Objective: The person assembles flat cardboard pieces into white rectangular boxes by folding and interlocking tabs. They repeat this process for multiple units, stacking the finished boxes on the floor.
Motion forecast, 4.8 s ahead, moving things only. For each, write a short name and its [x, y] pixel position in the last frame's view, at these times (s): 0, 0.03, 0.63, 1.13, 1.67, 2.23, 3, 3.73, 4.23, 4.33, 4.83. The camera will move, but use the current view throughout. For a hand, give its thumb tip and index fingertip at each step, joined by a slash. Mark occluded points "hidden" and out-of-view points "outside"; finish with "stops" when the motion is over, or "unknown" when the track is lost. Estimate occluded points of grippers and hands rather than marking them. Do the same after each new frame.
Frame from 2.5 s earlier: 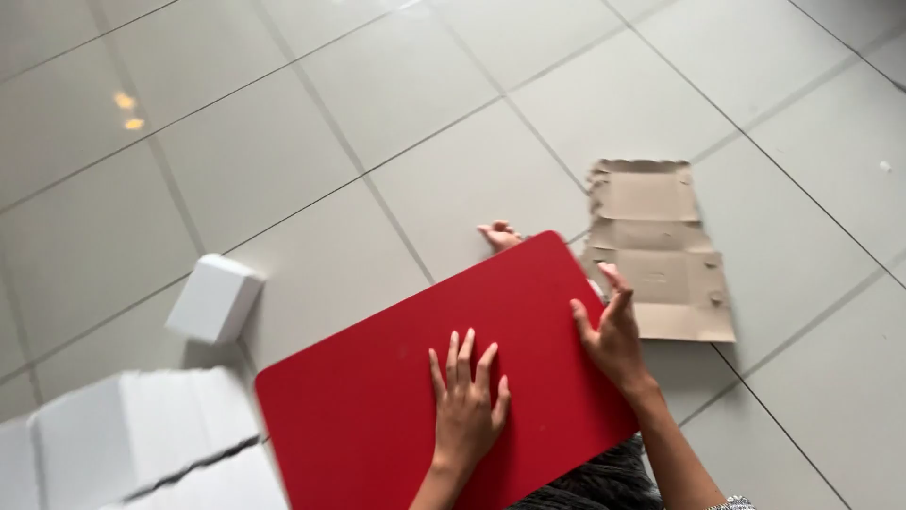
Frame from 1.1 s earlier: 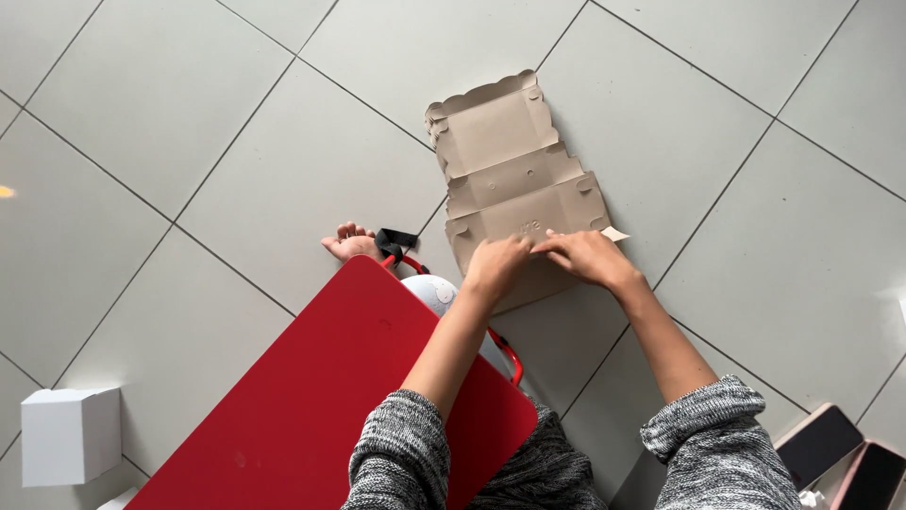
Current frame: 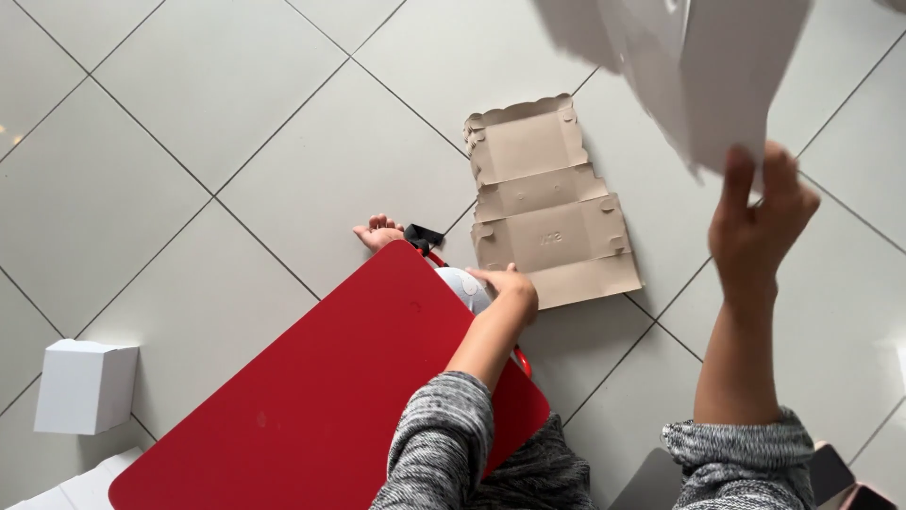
white and brown cardboard box blank: [694, 71] [698, 76] [317, 431] [285, 452] [295, 447] [314, 466] [316, 437] [307, 463] [318, 441] [320, 441] [323, 434]
left hand: [530, 314]/[521, 294] [534, 309]/[523, 289] [257, 409]/[254, 351] [365, 483]/[308, 471] outside outside [300, 443]/[242, 440] [323, 436]/[229, 453] [295, 419]/[226, 417] [303, 413]/[246, 399] [302, 404]/[253, 388]
right hand: [741, 154]/[738, 164] [738, 168]/[734, 165] outside/[393, 508] [358, 495]/[343, 471] [424, 470]/[386, 447] [447, 481]/[429, 479] [357, 399]/[342, 358] [285, 411]/[277, 387] [327, 379]/[313, 340] [312, 392]/[299, 352] [313, 390]/[302, 349]

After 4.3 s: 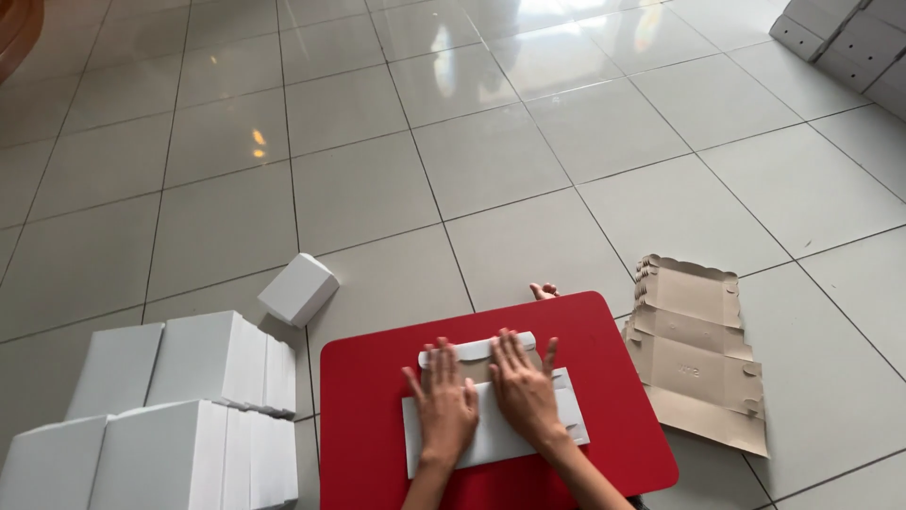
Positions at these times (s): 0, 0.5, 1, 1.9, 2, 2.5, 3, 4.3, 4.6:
white and brown cardboard box blank: [488, 401] [488, 400] [489, 399] [493, 401] [486, 405] [491, 407] [463, 410] [456, 408] [456, 406]
left hand: [469, 382]/[452, 343] [466, 378]/[448, 343] [469, 374]/[444, 342] [453, 363]/[448, 345] [443, 352]/[443, 343] [461, 409]/[457, 408] [526, 416]/[523, 408] [512, 433]/[518, 419] [506, 429]/[514, 420]
right hand: [491, 367]/[493, 336] [491, 367]/[495, 335] [498, 372]/[491, 336] [530, 354]/[530, 324] [527, 355]/[531, 319] [566, 376]/[571, 361] [542, 396]/[541, 391] [528, 424]/[532, 422] [526, 424]/[530, 425]

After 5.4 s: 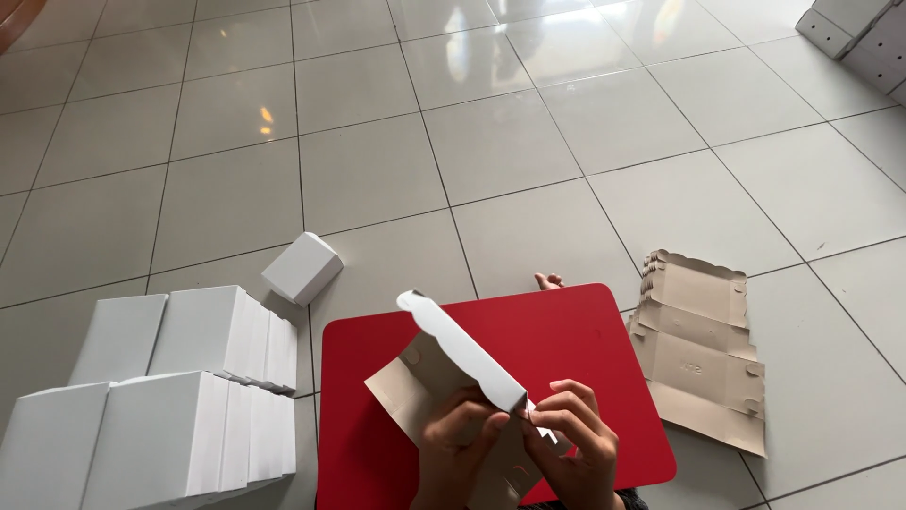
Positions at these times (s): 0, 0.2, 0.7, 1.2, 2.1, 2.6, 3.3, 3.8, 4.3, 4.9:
white and brown cardboard box blank: [456, 394] [455, 396] [455, 394] [453, 386] [448, 385] [458, 379] [494, 426] [479, 421] [463, 419] [476, 411]
left hand: [503, 417]/[502, 424] [505, 423]/[505, 423] [506, 423]/[505, 423] [500, 421]/[498, 423] [507, 438]/[506, 412] [489, 410]/[479, 417] [418, 452]/[419, 452] [508, 455]/[506, 427] [518, 467]/[497, 436] [528, 476]/[505, 425]
right hand: [519, 417]/[531, 429] [517, 423]/[530, 437] [518, 421]/[530, 435] [510, 430]/[523, 436] [512, 429]/[520, 423] [527, 418]/[535, 413] [586, 392]/[580, 388] [517, 445]/[517, 441] [511, 446]/[515, 446] [520, 437]/[523, 432]

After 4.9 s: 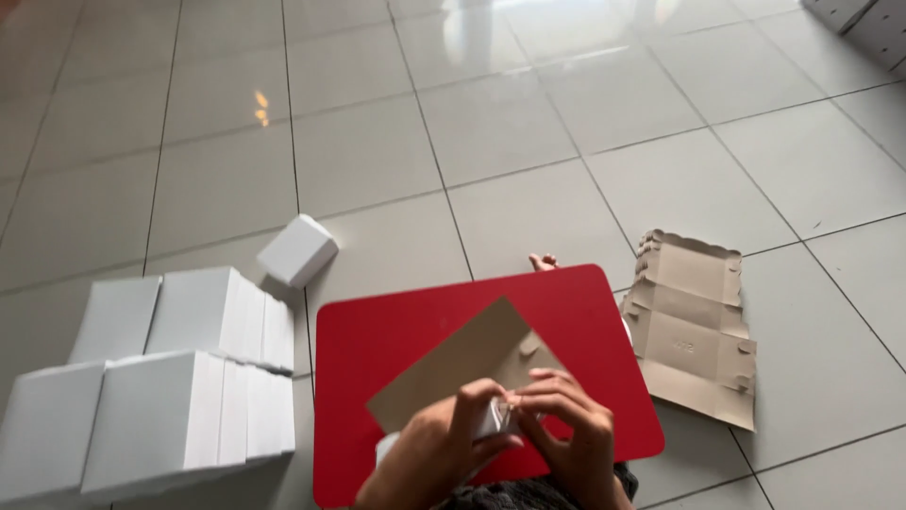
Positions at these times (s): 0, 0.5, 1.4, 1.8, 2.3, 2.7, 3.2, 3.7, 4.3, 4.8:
white and brown cardboard box blank: [467, 385] [483, 381] [476, 392] [467, 379] [433, 348] [435, 346] [439, 344] [430, 374] [433, 364] [435, 361]
left hand: [518, 447]/[495, 399] [514, 439]/[485, 402] [534, 458]/[498, 450] [489, 429]/[488, 457] [438, 461]/[422, 401] [506, 420]/[491, 365] [473, 390]/[477, 357] [496, 435]/[496, 398] [471, 408]/[463, 425] [476, 403]/[471, 416]
right hand: [510, 409]/[513, 405] [497, 397]/[497, 401] [516, 443]/[506, 437] [492, 441]/[498, 434] [435, 482]/[420, 455] [530, 335]/[553, 314] [525, 300]/[529, 322] [489, 409]/[505, 415] [529, 394]/[535, 385] [502, 412]/[500, 400]

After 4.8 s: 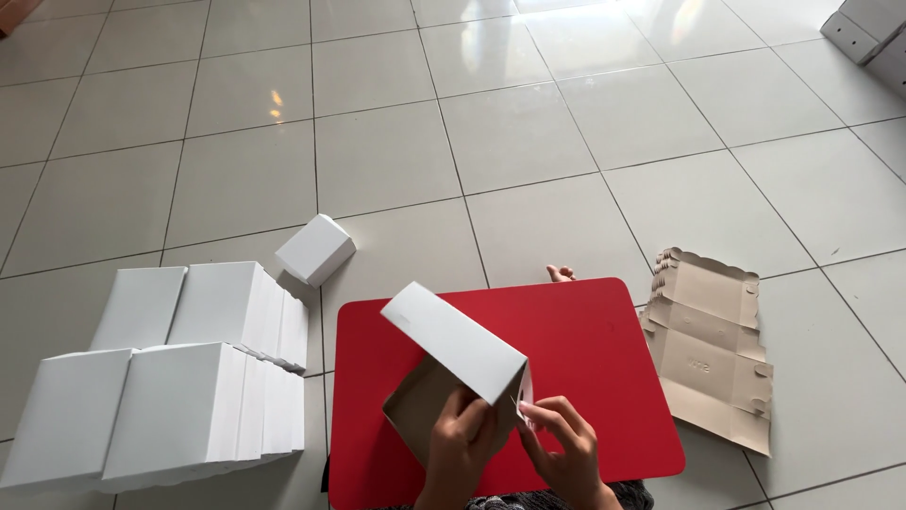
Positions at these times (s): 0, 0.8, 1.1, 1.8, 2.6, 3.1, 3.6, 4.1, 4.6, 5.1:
white and brown cardboard box blank: [456, 366] [459, 369] [459, 368] [465, 372] [477, 355] [473, 356] [434, 380] [438, 379] [446, 372] [449, 368]
left hand: [497, 410]/[490, 423] [504, 418]/[499, 417] [508, 420]/[504, 415] [518, 446]/[526, 408] [512, 414]/[516, 397] [502, 418]/[506, 400] [496, 413]/[493, 421] [498, 417]/[502, 412] [501, 412]/[507, 405] [510, 425]/[512, 407]
right hand: [521, 420]/[521, 408] [513, 416]/[521, 430] [518, 415]/[527, 429] [521, 415]/[531, 421] [536, 392]/[544, 397] [541, 373]/[550, 390] [515, 412]/[517, 413] [513, 415]/[520, 416] [509, 414]/[517, 416] [502, 429]/[507, 420]

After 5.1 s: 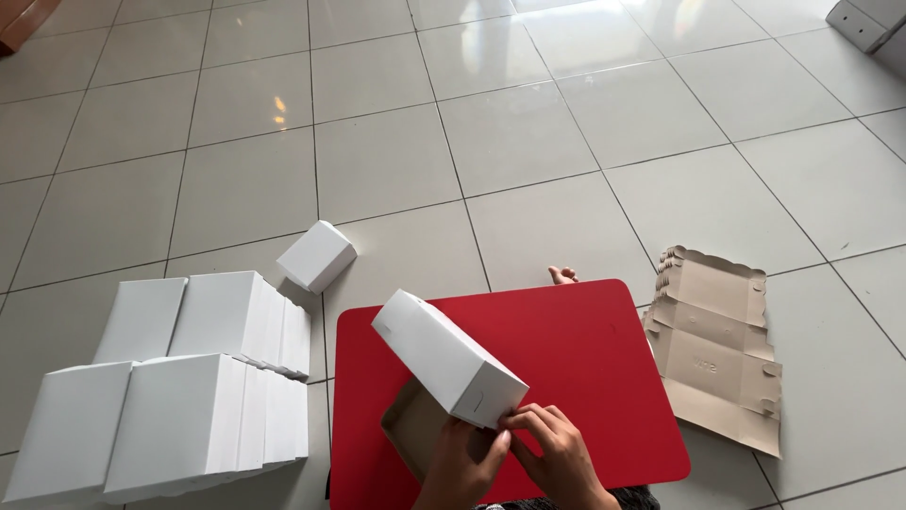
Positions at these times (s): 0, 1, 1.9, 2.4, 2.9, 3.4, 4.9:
white and brown cardboard box blank: [447, 375] [497, 391] [492, 391] [488, 390] [490, 399] [486, 396] [435, 378]
left hand: [510, 432]/[511, 414] [495, 452]/[521, 396] [453, 344]/[514, 354] [500, 370]/[514, 365] [497, 391]/[504, 373] [490, 385]/[497, 368] [492, 390]/[458, 366]
right hand: [503, 436]/[507, 427] [579, 439]/[563, 363] [557, 389]/[543, 358] [516, 439]/[519, 363] [508, 431]/[508, 372] [510, 412]/[501, 367] [507, 402]/[514, 394]

